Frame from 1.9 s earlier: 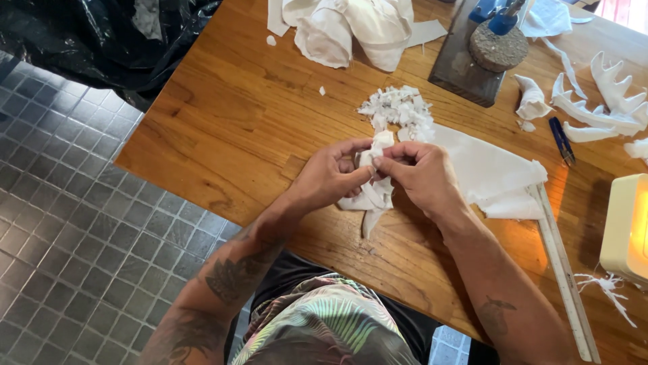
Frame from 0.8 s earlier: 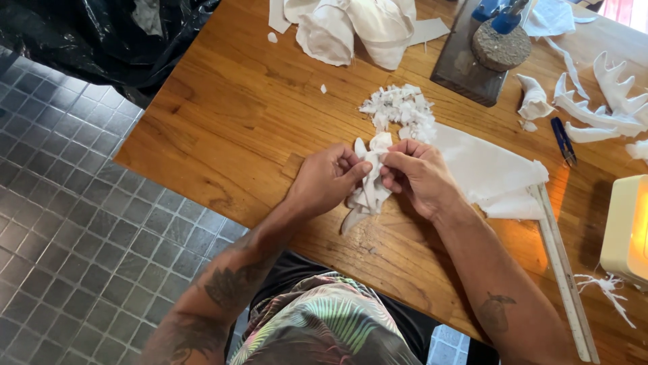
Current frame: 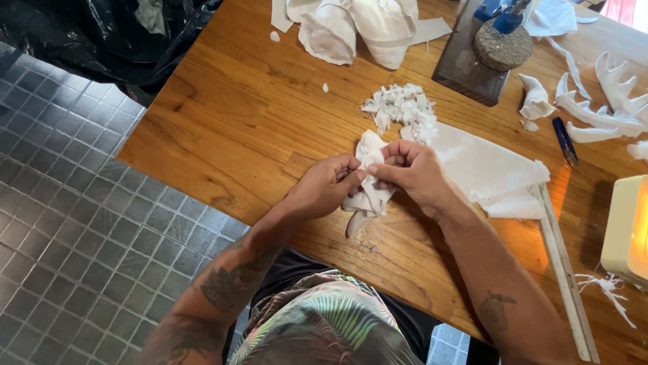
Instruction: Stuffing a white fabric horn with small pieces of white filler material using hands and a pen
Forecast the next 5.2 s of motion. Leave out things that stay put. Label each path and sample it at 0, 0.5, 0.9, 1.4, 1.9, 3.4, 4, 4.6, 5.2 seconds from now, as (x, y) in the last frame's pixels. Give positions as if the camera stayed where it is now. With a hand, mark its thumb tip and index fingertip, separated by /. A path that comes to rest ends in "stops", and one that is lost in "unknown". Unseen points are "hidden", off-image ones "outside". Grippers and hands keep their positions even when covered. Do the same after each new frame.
left hand: (364, 174)/(364, 178) (361, 178)/(362, 182) (361, 177)/(362, 181) (371, 171)/(361, 160) (356, 164)/(353, 163) (356, 191)/(355, 162) (341, 198)/(351, 177) (352, 183)/(349, 176) (350, 165)/(347, 165)
right hand: (370, 170)/(378, 161) (366, 173)/(380, 168) (369, 171)/(381, 172) (377, 160)/(381, 164) (368, 169)/(369, 175) (425, 134)/(428, 123) (450, 128)/(445, 125) (360, 162)/(360, 157) (366, 163)/(367, 157)

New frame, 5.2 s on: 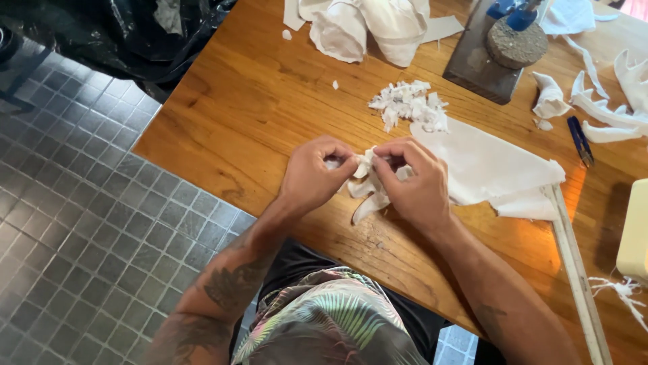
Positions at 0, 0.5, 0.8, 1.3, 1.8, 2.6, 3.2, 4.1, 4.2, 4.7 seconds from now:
white fabric horn piece: (369, 182) (357, 180) (358, 180) (352, 173) (357, 183) (378, 193) (370, 224) (381, 213) (382, 214) (395, 190)
clump of white filler scraps: (409, 104) (409, 104) (409, 104) (409, 104) (409, 104) (409, 104) (409, 104) (381, 93) (377, 93) (445, 119)
left hand: (359, 160)/(355, 161) (356, 157)/(359, 155) (357, 156)/(358, 155) (349, 150)/(351, 150) (359, 154)/(359, 154) (349, 183)/(346, 177) (352, 238)/(353, 230) (361, 212)/(373, 203) (367, 212)/(367, 206) (375, 169)/(373, 170)
right hand: (374, 158)/(375, 152) (360, 164)/(362, 164) (354, 172)/(367, 170) (355, 167)/(362, 156) (356, 177)/(366, 171) (401, 204)/(409, 174) (402, 251)/(408, 242) (378, 111)/(385, 85) (384, 106)/(384, 92) (445, 136)/(454, 114)

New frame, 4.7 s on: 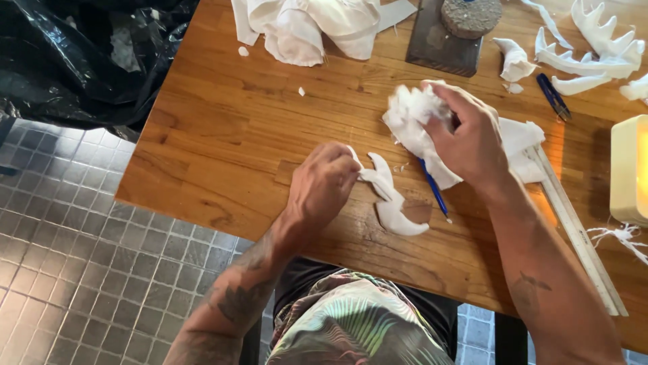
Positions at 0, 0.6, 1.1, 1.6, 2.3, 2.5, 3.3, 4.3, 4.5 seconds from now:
white fabric horn piece: (381, 187) (368, 159) (355, 172) (358, 170) (363, 166) (362, 166) (368, 160) (372, 156) (375, 158)
clump of white filler scraps: (415, 105) (420, 92) (369, 123) (368, 126) (369, 127) (367, 124) (370, 140) (371, 137) (374, 142)
left hand: (357, 170)/(355, 171) (365, 130)/(367, 130) (362, 124)/(363, 125) (362, 125)/(366, 122) (362, 117)/(369, 112) (361, 113)/(365, 111) (369, 112)/(372, 114) (368, 112)/(370, 114) (373, 117)/(375, 120)
right hand: (418, 123)/(422, 100) (429, 105)/(429, 86) (377, 131)/(384, 112) (373, 136)/(379, 130) (379, 128)/(383, 133) (371, 127)/(374, 128) (380, 127)/(383, 112) (388, 132)/(388, 106) (387, 132)/(389, 113)

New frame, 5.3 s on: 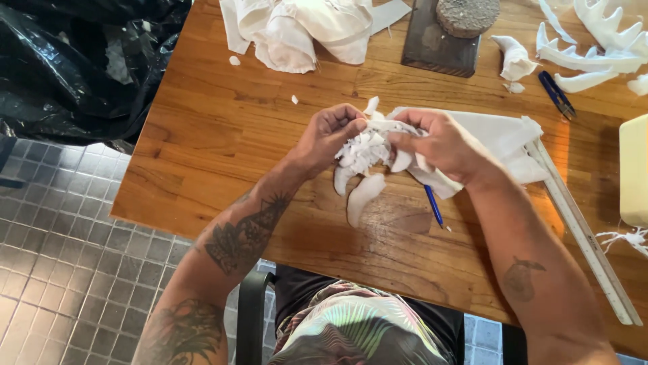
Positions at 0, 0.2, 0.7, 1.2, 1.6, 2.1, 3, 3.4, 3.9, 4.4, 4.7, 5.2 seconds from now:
white fabric horn piece: (377, 162) (374, 165) (376, 177) (374, 164) (381, 163) (378, 159) (375, 164) (372, 166) (371, 163) (377, 181) (374, 191) (367, 171)
clump of white filler scraps: (364, 151) (364, 150) (380, 165) (377, 142) (384, 139) (380, 146) (384, 144) hidden hidden hidden hidden hidden
left hand: (367, 120)/(368, 122) (365, 119)/(367, 123) (383, 141)/(383, 139) (369, 120)/(370, 123) (373, 128)/(375, 129) (367, 120)/(370, 121) (373, 124)/(375, 123) (371, 128)/(372, 128) (368, 122)/(370, 123) (381, 139)/(380, 140) (384, 150)/(381, 149) (373, 142)/(373, 132)
right hand: (386, 138)/(385, 128) (376, 150)/(381, 117) (382, 144)/(387, 137) (368, 149)/(366, 128) (371, 137)/(381, 122) (379, 130)/(385, 128) (367, 144)/(381, 140) (376, 145)/(387, 140) (371, 145)/(383, 140) (366, 159)/(376, 148) (376, 160)/(387, 149) (377, 150)/(380, 132)

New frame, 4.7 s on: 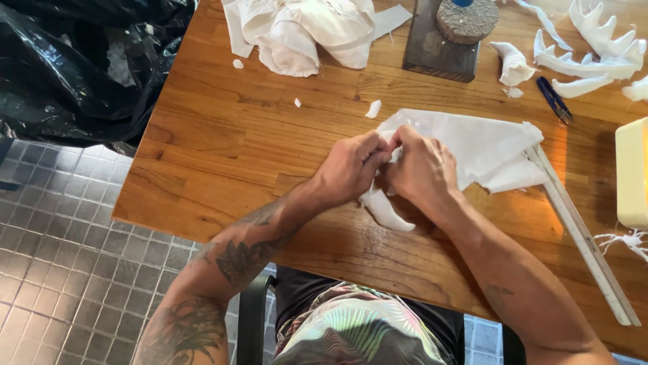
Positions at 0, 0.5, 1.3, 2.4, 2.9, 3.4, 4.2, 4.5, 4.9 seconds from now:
white fabric horn piece: (379, 193) (373, 173) (362, 176) (364, 157) (353, 156) (292, 119) (308, 115) (347, 124) (377, 142)
clump of white filler scraps: hidden hidden hidden (391, 152) (388, 148) (387, 144) (324, 181) (370, 154) (442, 113)
left hand: (390, 152)/(387, 151) (379, 144)/(379, 135) (367, 147)/(390, 131) (363, 145)/(363, 111) (358, 137)/(356, 121) (289, 102)/(296, 100) (302, 93)/(297, 86) (357, 107)/(353, 107) (385, 125)/(385, 128)
right hand: (380, 162)/(392, 151) (383, 152)/(386, 134) (381, 150)/(362, 141) (359, 190)/(363, 191) (362, 171)/(359, 169) (382, 120)/(386, 102) (334, 187)/(328, 173) (377, 147)/(375, 142) (448, 96)/(448, 86)

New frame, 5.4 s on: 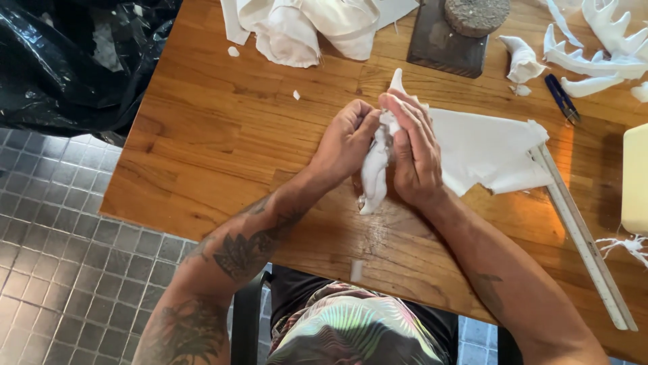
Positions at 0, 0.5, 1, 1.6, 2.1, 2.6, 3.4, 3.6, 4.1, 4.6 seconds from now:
white fabric horn piece: (379, 152) (380, 132) (382, 142) (385, 142) (380, 143) (380, 148) (331, 86) (345, 106) (363, 119) (356, 138)
clump of white filler scraps: (389, 122) (384, 97) (398, 108) (410, 126) hidden hidden hidden hidden hidden hidden
left hand: (378, 110)/(380, 120) (369, 107)/(374, 110) (384, 120)/(384, 118) (387, 128)/(386, 130) (368, 107)/(369, 114) (370, 110)/(370, 115) (311, 59)/(315, 69) (335, 73)/(332, 84) (358, 91)/(357, 96) (363, 97)/(364, 105)
right hand: (400, 128)/(390, 97) (385, 128)/(385, 115) (384, 126)/(395, 123) (399, 128)/(422, 110) (385, 126)/(385, 116) (383, 141)/(379, 128) (369, 188)/(360, 172) (363, 191)/(354, 178) (373, 142)/(377, 135) (392, 131)/(378, 110)

